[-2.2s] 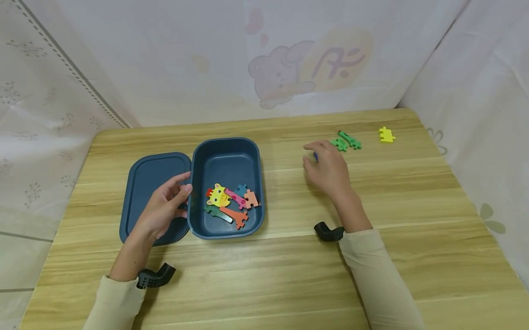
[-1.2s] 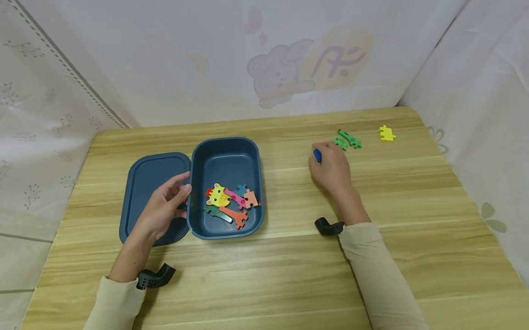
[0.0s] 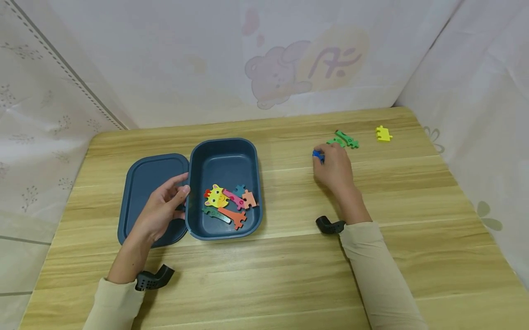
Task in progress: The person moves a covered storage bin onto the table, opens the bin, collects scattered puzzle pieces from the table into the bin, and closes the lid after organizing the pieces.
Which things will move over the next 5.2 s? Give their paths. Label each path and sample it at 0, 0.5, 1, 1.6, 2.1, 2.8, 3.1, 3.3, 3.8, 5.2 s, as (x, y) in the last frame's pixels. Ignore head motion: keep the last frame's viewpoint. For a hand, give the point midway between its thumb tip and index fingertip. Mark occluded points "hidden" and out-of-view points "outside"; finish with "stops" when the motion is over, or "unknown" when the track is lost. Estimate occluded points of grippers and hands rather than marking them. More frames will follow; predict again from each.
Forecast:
blue puzzle piece: (318, 155) (319, 154) (317, 152) (312, 149) (303, 150) (296, 150) (291, 151) (290, 151) (288, 154) (267, 168)
right hand: (325, 154) (325, 152) (324, 151) (319, 149) (313, 149) (304, 148) (300, 150) (298, 149) (295, 151) (274, 165)

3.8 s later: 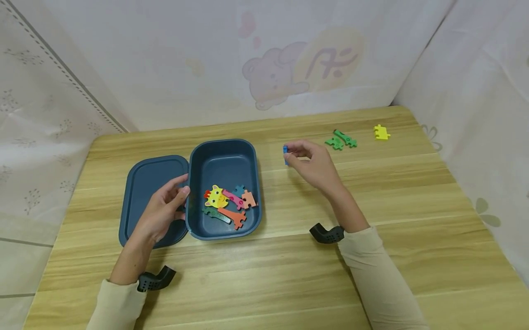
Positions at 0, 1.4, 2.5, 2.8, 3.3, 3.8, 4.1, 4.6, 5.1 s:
blue puzzle piece: (286, 154) (266, 168) (255, 185) (303, 245) stops
right hand: (293, 151) (273, 165) (262, 176) (262, 177) (267, 171) (267, 176) (271, 183) (284, 202) (292, 218)

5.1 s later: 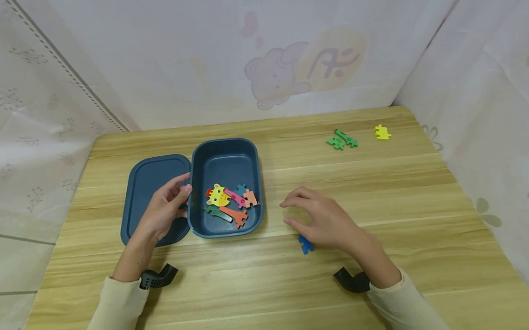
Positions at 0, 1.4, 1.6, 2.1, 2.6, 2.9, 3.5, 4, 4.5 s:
blue puzzle piece: (306, 245) (308, 242) (310, 240) (312, 225) (304, 208) (295, 200) (284, 183) (262, 179) (248, 183)
right hand: (293, 217) (310, 245) (313, 244) (316, 230) (309, 212) (303, 203) (291, 184) (269, 180) (256, 184)

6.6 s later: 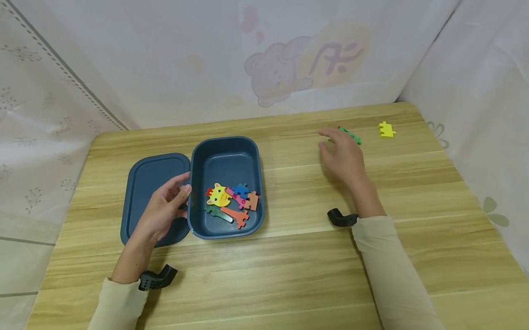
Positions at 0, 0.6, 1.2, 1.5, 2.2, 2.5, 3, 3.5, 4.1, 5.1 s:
short green puzzle piece: (336, 143) (335, 144) (338, 145) (339, 146) (341, 145) (337, 143) (319, 144) (299, 149) (267, 168) (236, 203)
right hand: (330, 138) (340, 141) (344, 144) (345, 145) (347, 144) (343, 141) (327, 139) (308, 143) (274, 162) (253, 188)

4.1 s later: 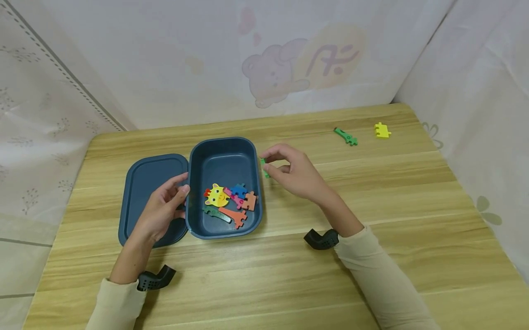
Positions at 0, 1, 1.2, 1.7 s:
short green puzzle piece: (264, 168) (235, 202) stops
right hand: (272, 163) (251, 188) (255, 183) (276, 163)

